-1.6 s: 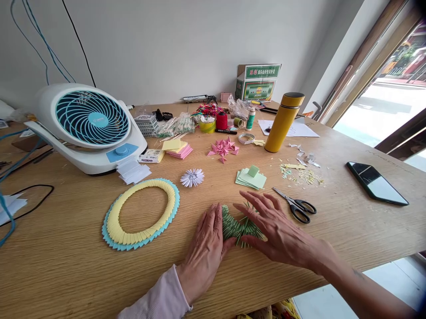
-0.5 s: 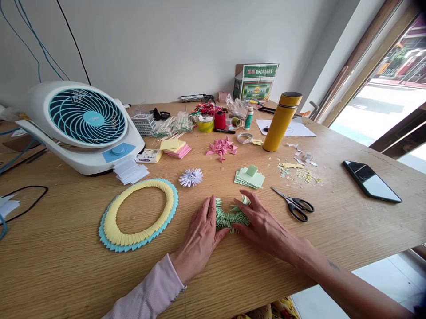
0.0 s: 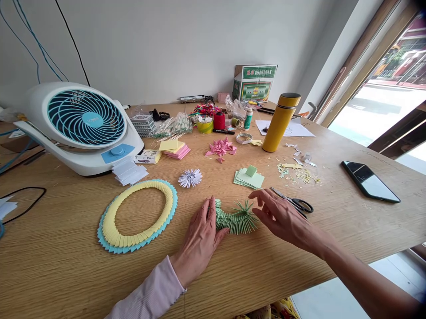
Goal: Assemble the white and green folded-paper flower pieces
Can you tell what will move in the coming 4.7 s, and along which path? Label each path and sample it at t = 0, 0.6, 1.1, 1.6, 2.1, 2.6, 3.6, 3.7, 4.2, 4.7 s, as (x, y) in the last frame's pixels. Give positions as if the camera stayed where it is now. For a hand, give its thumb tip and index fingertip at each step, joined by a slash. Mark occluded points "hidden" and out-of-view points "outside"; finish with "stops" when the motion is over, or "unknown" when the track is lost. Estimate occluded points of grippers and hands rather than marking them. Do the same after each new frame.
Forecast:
large green folded-paper flower piece: (234, 220) (232, 217) (232, 217) (233, 216) (234, 216) (232, 217) (228, 221) stops
left hand: (226, 228)/(217, 197) (226, 224)/(223, 200) (240, 222)/(224, 201) (238, 223)/(228, 203) (240, 222)/(224, 203) (236, 222)/(221, 196) (233, 230)/(220, 195) (232, 231)/(220, 195) (228, 234)/(229, 203) (233, 233)/(230, 211)
right hand: (255, 208)/(249, 201) (249, 218)/(242, 209) (250, 221)/(241, 194) (250, 210)/(237, 212) (256, 215)/(258, 225) (246, 217)/(235, 206) (237, 224)/(232, 222) (237, 225)/(232, 223) (236, 224)/(229, 209) (232, 226)/(219, 206)

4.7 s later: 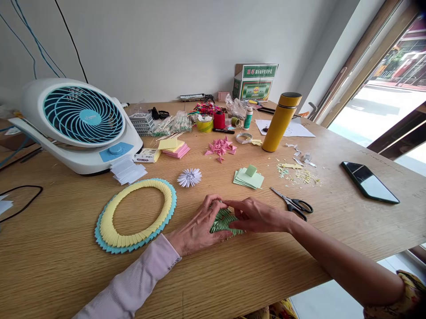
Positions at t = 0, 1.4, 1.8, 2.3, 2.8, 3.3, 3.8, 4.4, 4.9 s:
left hand: (232, 233)/(229, 211) (220, 236)/(205, 203) (219, 230)/(207, 199) (214, 204)/(207, 194) (222, 202)/(217, 198) (229, 205)/(226, 199) (227, 204)/(225, 203) (227, 206)/(226, 201) (226, 206)/(224, 199)

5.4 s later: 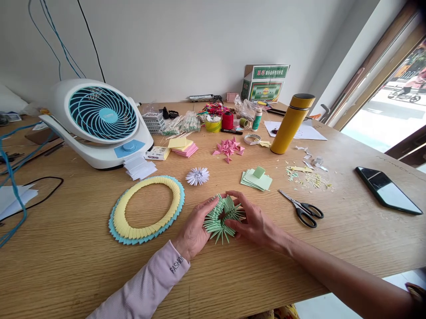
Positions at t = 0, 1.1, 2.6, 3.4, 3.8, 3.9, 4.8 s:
large green folded-paper flower piece: (222, 217) (204, 197) (208, 194) (210, 197) stops
left hand: (221, 198)/(227, 195) (201, 183)/(206, 179) (207, 180)/(213, 177) (213, 185)/(218, 179) (214, 185)/(219, 181) stops
right hand: (226, 222)/(224, 197) (215, 193)/(215, 189) (221, 189)/(219, 189) (220, 187)/(216, 181) (217, 188)/(215, 176) (217, 188)/(215, 175) (218, 188)/(213, 172)

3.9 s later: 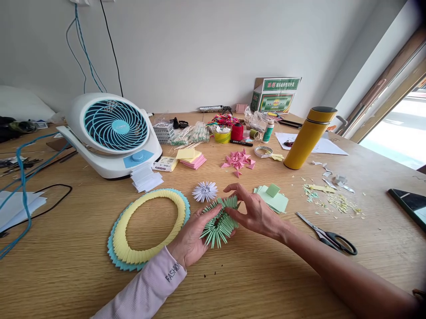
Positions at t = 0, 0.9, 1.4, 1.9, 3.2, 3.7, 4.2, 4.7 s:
large green folded-paper flower piece: (218, 222) (218, 223) (219, 224) (219, 226) (213, 224) (203, 217) (205, 223) (207, 221)
small green folded-paper segment: hidden hidden hidden hidden (235, 201) (232, 225) (237, 194) (239, 195)
left hand: (224, 205)/(229, 200) (227, 209)/(229, 203) (227, 207)/(229, 206) (230, 209)/(231, 207) (218, 203)/(218, 202) (205, 198)/(207, 193) (208, 202)/(209, 201) (207, 200)/(207, 197)
right hand: (228, 208)/(225, 194) (229, 209)/(223, 189) (227, 209)/(222, 191) (233, 212)/(222, 195) (238, 192)/(236, 194) (238, 221)/(234, 207) (241, 193)/(235, 191) (214, 218)/(212, 206)

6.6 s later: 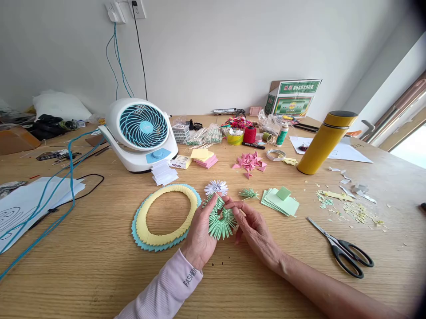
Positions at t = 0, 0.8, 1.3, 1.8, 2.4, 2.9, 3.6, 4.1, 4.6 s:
right hand: (233, 209)/(224, 208) (229, 214)/(229, 218) (227, 217)/(225, 219) (227, 224)/(218, 207) (232, 218)/(225, 204) (229, 219)/(227, 201) (230, 216)/(227, 203) (230, 216)/(233, 210) (230, 216)/(227, 210)

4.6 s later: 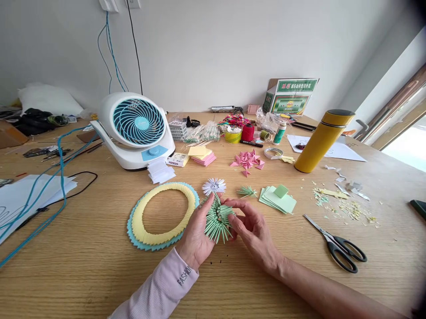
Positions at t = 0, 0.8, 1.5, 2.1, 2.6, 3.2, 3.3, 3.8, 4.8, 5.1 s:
large green folded-paper flower piece: (219, 219) (219, 219) (220, 220) (217, 217) (216, 219) (215, 217) (214, 215) (212, 216) (209, 220) (210, 215)
left hand: (217, 195)/(223, 193) (216, 195)/(223, 196) (219, 196)/(221, 196) (221, 197)/(224, 199) (218, 197)/(220, 196) (213, 195)/(218, 193) (209, 193)/(217, 192) (196, 201)/(209, 191) (205, 198)/(210, 197) (209, 198)/(211, 194)
right hand: (229, 215)/(226, 208) (224, 220)/(223, 209) (223, 216)/(225, 206) (227, 213)/(225, 207) (223, 216)/(222, 207) (217, 238)/(218, 197) (217, 237)/(219, 198) (219, 239)/(221, 205) (213, 238)/(214, 203) (215, 233)/(214, 200)

